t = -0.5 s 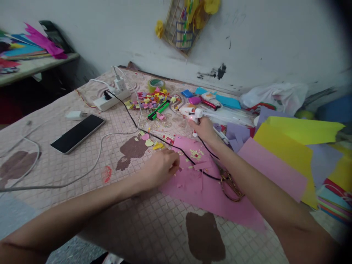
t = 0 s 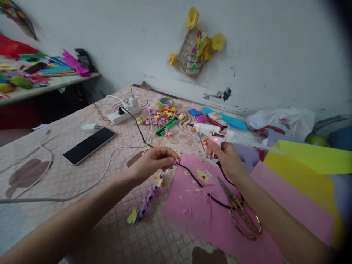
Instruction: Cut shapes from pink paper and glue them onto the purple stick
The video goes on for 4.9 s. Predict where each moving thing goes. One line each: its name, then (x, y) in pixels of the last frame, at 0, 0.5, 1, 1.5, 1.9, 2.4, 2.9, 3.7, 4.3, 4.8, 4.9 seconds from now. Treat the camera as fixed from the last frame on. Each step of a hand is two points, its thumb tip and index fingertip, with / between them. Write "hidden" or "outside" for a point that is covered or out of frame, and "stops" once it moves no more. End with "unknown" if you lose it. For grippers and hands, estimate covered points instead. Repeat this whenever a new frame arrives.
white hot glue gun: (213, 132) (211, 145) (213, 155) (213, 158) (212, 157) (210, 157) (210, 153) (201, 140) stops
small pink paper cutout: (178, 159) (171, 154) (170, 154) (169, 157) (169, 157) (169, 157) (167, 155) (168, 154) (170, 158) (173, 166) (171, 167)
left hand: (177, 160)/(178, 161) (170, 154)/(169, 154) (164, 155)/(166, 156) (165, 159)/(168, 160) (164, 160)/(168, 160) (164, 160)/(168, 160) (163, 156)/(165, 158) (169, 156)/(165, 159) (170, 159)/(167, 161) (158, 175)/(156, 166) (157, 181)/(155, 169)
right hand: (209, 142)/(210, 155) (205, 157)/(214, 173) (207, 168)/(216, 179) (206, 170)/(214, 180) (205, 169)/(214, 181) (205, 170)/(214, 181) (204, 163)/(213, 176) (208, 150)/(212, 149) (172, 160)/(174, 165) (174, 169)/(176, 172) (173, 171)/(175, 174)

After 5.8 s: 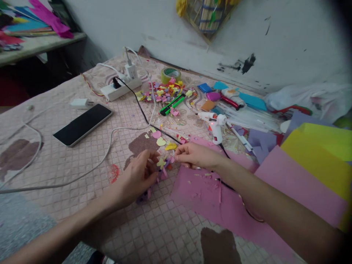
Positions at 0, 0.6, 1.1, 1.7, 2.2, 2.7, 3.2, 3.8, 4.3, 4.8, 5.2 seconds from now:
white hot glue gun: (215, 121) (215, 121) (215, 121) (215, 121) (215, 121) (215, 121) (215, 121) (215, 121) (214, 120) (216, 130) (211, 138)
small pink paper cutout: hidden hidden hidden hidden hidden (197, 196) (195, 192) (198, 185) (180, 143) (170, 133) (172, 134)
left hand: (158, 172)/(161, 161) (156, 172)/(161, 161) (155, 172)/(160, 160) (156, 171)/(160, 161) (156, 172)/(159, 161) (158, 173)/(157, 161) (163, 174)/(164, 166) (199, 189)/(194, 187) (181, 145)/(176, 149) (171, 132)/(169, 136) (173, 134)/(170, 137)
right hand: (173, 161)/(178, 162) (173, 161)/(175, 163) (174, 163)/(176, 164) (172, 162)/(176, 163) (200, 159)/(201, 163) (201, 198)/(198, 201) (199, 193)/(196, 195) (205, 182)/(203, 182) (212, 133)/(215, 129) (211, 141)/(209, 142) (207, 148)/(208, 150)

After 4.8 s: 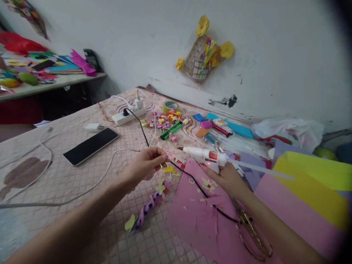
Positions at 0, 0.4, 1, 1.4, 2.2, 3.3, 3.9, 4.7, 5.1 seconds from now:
white hot glue gun: (207, 156) (202, 163) (202, 163) (201, 164) (201, 164) (207, 147) stops
small pink paper cutout: (168, 157) (170, 158) (169, 158) (169, 158) (169, 159) (176, 172) (181, 178) (179, 173) (178, 171)
left hand: (169, 156)/(167, 160) (170, 158)/(168, 160) (170, 158)/(167, 161) (170, 159)/(168, 161) (171, 159)/(168, 161) (178, 172)/(174, 175) (179, 180)/(177, 181) (179, 172)/(178, 177) (178, 173)/(177, 177)
right hand: (204, 166)/(202, 166) (200, 172)/(201, 174) (200, 172)/(199, 172) (199, 172)/(200, 174) (199, 173)/(202, 175) (218, 161)/(217, 162) (188, 174)/(185, 181) (184, 179)/(180, 177) (183, 177)/(180, 175)

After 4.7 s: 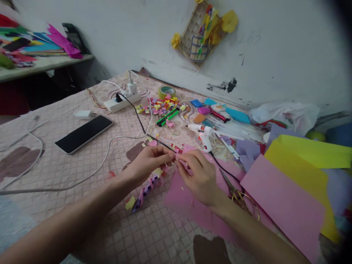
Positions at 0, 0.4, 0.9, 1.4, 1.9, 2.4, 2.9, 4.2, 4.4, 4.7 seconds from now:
decorated purple stick: (145, 190) (145, 190) (145, 190) (145, 190) (146, 190) (149, 184) stops
small pink paper cutout: (176, 156) (175, 155) (175, 156) (180, 159) (171, 170) (168, 167) stops
left hand: (176, 156)/(175, 161) (175, 156)/(174, 161) (174, 157)/(175, 159) (160, 160)/(161, 155) (157, 175)/(159, 164) (160, 160)/(160, 162) (167, 162)/(166, 165) (162, 163)/(164, 165) stops
right hand: (181, 162)/(177, 160) (179, 160)/(176, 158) (179, 159)/(176, 158) (182, 159)/(182, 164) (172, 169)/(176, 173) (171, 167)/(174, 171) (172, 165)/(173, 169) (169, 171)/(170, 173) stops

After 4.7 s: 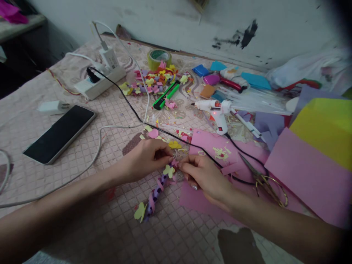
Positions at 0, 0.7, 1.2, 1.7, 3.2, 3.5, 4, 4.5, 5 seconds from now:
decorated purple stick: (158, 188) (159, 188) (159, 187) (158, 187) (158, 190) (158, 190) (158, 190) (159, 190) (158, 196)
left hand: (169, 158)/(171, 160) (169, 159)/(171, 161) (170, 159)/(171, 160) (170, 159)/(171, 160) (170, 162)/(172, 162) (169, 162)/(172, 162) (168, 162)/(171, 162) (171, 160)/(172, 158) (152, 163)/(150, 155)
right hand: (180, 168)/(181, 171) (179, 166)/(181, 170) (180, 165)/(182, 172) (179, 166)/(182, 171) (178, 165)/(178, 171) (180, 167)/(181, 173) (179, 166)/(180, 172) (197, 154)/(192, 165) (223, 181)/(219, 188)

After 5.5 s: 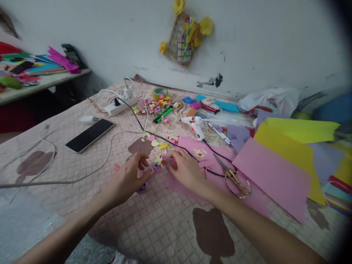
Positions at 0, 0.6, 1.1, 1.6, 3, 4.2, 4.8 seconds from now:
decorated purple stick: (151, 172) (151, 170) (148, 166) (147, 167) (144, 172) stops
left hand: (151, 171)/(149, 161) (153, 172)/(155, 161) (149, 167)/(150, 156) (151, 167)/(152, 157) (152, 159)/(153, 162) stops
right hand: (170, 165)/(170, 160) (179, 163)/(176, 165) (213, 165)/(213, 167) (210, 174)/(209, 178) (163, 159)/(154, 156) (162, 160)/(155, 158) (163, 162)/(157, 163)

